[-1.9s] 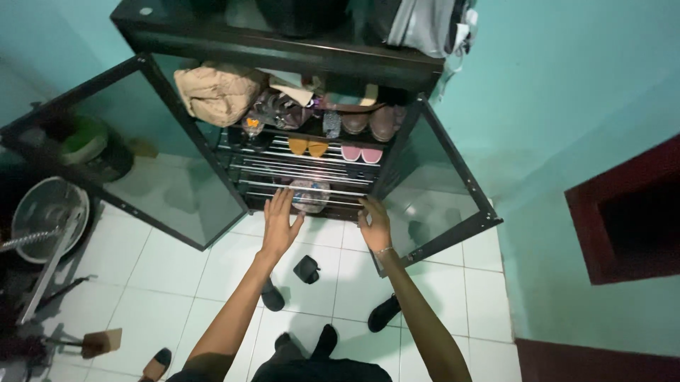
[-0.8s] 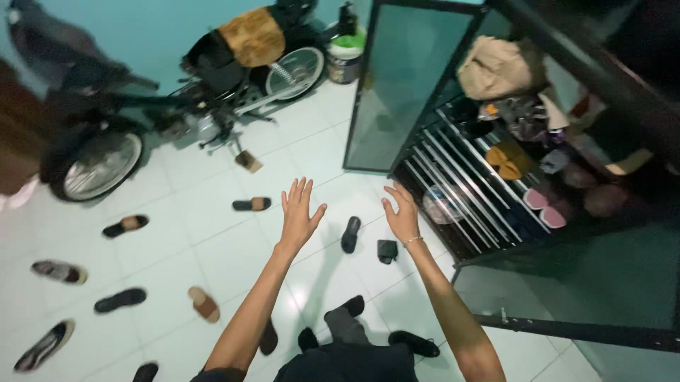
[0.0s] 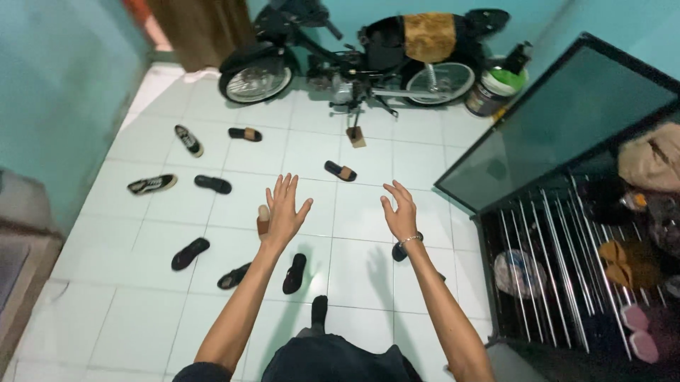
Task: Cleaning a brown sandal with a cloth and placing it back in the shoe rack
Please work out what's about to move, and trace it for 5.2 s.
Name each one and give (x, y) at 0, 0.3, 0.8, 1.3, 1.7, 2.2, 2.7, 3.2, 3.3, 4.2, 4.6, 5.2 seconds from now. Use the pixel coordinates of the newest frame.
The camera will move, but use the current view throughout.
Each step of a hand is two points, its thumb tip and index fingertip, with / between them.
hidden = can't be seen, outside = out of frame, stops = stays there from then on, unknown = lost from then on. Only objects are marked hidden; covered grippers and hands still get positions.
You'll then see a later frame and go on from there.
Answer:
left hand: (312, 202)/(295, 177) (285, 226)/(264, 204) (228, 269)/(199, 253) (164, 264)/(134, 243) (139, 236)/(117, 212) (147, 208)/(135, 179) (142, 168)/(143, 140) (150, 157)/(167, 134) (152, 160)/(172, 138) (195, 186)/(209, 168) (230, 215)/(239, 201) (250, 229)/(255, 215)
right hand: (382, 198)/(385, 186) (366, 213)/(367, 200) (330, 224)/(328, 211) (263, 218)/(264, 206) (236, 203)/(239, 191) (239, 191)/(243, 181) (219, 183)/(227, 174) (200, 192)/(214, 187) (197, 194)/(212, 191) (220, 207)/(230, 202) (244, 229)/(252, 225) (258, 240)/(264, 236)

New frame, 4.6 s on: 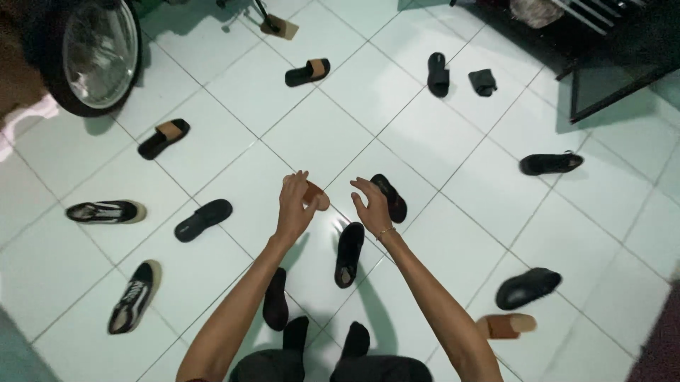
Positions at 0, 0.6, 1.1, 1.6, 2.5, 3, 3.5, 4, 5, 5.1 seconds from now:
brown slide sandal with tan sole: (312, 194) (312, 194) (312, 194) (314, 197) (317, 204) (310, 202) (313, 201) (317, 199) (355, 204) (359, 204)
left hand: (316, 197)/(306, 172) (320, 203)/(307, 185) (322, 198)/(308, 182) (323, 212)/(306, 203) (317, 221)/(308, 203) (309, 220)/(297, 200) (308, 230)/(298, 210) (303, 219)/(294, 204) (332, 212)/(321, 192) (335, 212)/(326, 191)
right hand: (352, 193)/(351, 182) (349, 201)/(348, 191) (337, 185)/(337, 176) (331, 198)/(329, 188) (323, 220)/(324, 210) (325, 209)/(324, 204) (326, 183)/(328, 175) (343, 187)/(343, 183) (386, 210)/(392, 204) (395, 216)/(402, 208)

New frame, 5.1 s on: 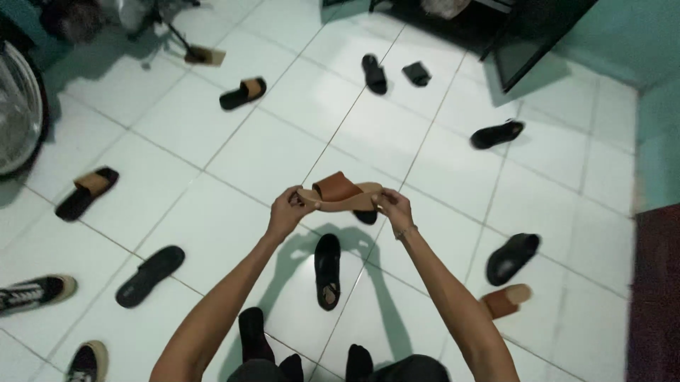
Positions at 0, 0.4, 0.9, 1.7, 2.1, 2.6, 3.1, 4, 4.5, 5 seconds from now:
brown slide sandal with tan sole: (339, 193) (394, 146) (587, 110) outside outside outside outside outside outside outside
left hand: (318, 204)/(305, 189) (348, 174)/(318, 118) (513, 213)/outside outside outside outside outside outside outside outside
right hand: (374, 196)/(378, 189) (471, 167)/(469, 148) outside outside outside outside outside outside outside outside

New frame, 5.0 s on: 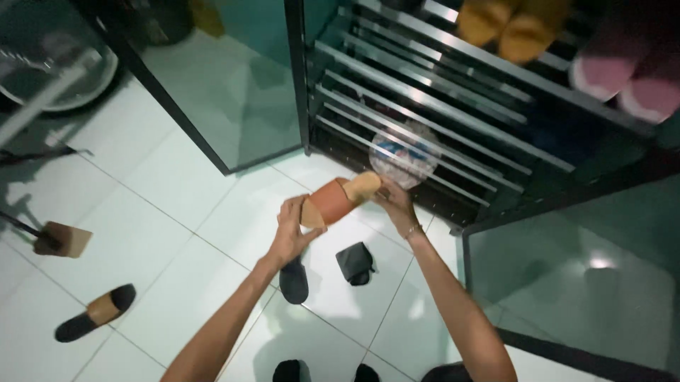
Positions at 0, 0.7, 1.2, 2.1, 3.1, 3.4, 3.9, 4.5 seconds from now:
brown slide sandal with tan sole: (338, 199) (338, 235) (327, 244) (341, 257) (340, 255) (342, 249) (336, 238) (337, 223)
dark grey cloth: (356, 263) (369, 270) (370, 257) (364, 225) (336, 223) (366, 209) (358, 213) (368, 206)
left hand: (324, 231)/(306, 194) (319, 252)/(323, 228) (298, 259)/(312, 245) (309, 266)/(328, 251) (311, 260)/(329, 248) (312, 263)/(321, 247) (321, 261)/(313, 231) (333, 250)/(312, 227)
right hand: (371, 196)/(373, 175) (366, 265)/(367, 253) (378, 267)/(372, 264) (373, 244)/(361, 237) (351, 248)/(340, 239) (376, 233)/(367, 222) (365, 244)/(355, 241) (362, 228)/(369, 214)

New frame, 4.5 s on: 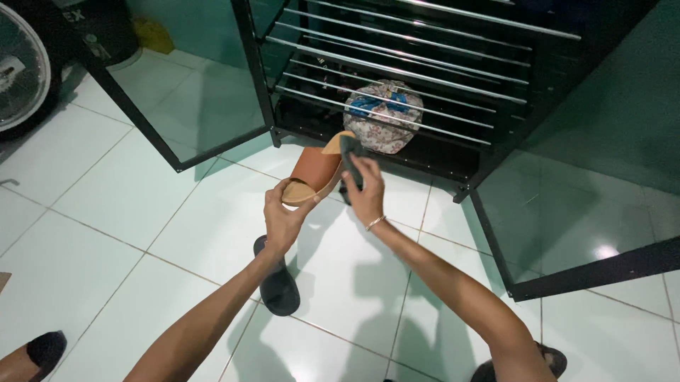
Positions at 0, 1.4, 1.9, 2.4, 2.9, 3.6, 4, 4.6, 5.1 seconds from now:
brown slide sandal with tan sole: (318, 170) (318, 190) (318, 187) (322, 184) (314, 183) (308, 207) (318, 198) (328, 215) (326, 210)
dark grey cloth: (352, 161) (328, 164) (318, 211) (305, 194) (350, 190) (314, 192) (349, 174) (314, 199) (337, 182)
left hand: (317, 200)/(289, 181) (321, 217)/(298, 179) (306, 220)/(292, 175) (312, 211)/(297, 178) (305, 193)/(280, 182) (318, 222)/(300, 174) (297, 232)/(312, 207) (302, 235)/(319, 217) (294, 233)/(310, 212)
right hand: (347, 174)/(353, 155) (337, 177)/(332, 161) (331, 219)/(316, 216) (318, 213)/(303, 191) (356, 206)/(344, 192) (328, 208)/(316, 190) (353, 179)/(352, 163) (334, 208)/(318, 206) (351, 205)/(340, 187)

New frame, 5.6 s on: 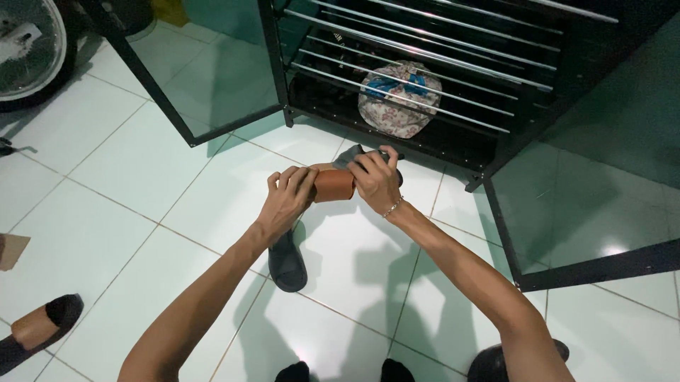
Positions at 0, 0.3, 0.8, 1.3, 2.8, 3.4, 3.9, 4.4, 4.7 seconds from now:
brown slide sandal with tan sole: (331, 183) (328, 190) (328, 198) (328, 202) (320, 181) (327, 180) (323, 178) (322, 175) (319, 163)
dark grey cloth: (353, 158) (354, 166) (341, 172) (320, 176) (348, 167) (354, 150) (351, 156) (350, 156) (358, 145)
left hand: (307, 199)/(313, 171) (296, 207)/(309, 183) (295, 215)/(309, 189) (302, 213)/(314, 187) (309, 213)/(296, 171) (320, 212)/(305, 170) (315, 212)/(299, 169) (317, 211)/(296, 170) (321, 192)/(294, 174)
right hand: (357, 171)/(352, 166) (371, 185)/(353, 167) (356, 186)/(339, 177) (334, 189)/(318, 177) (370, 178)/(354, 176) (368, 158)/(356, 148) (365, 174)/(354, 170) (363, 174)/(350, 171) (358, 159)/(355, 147)

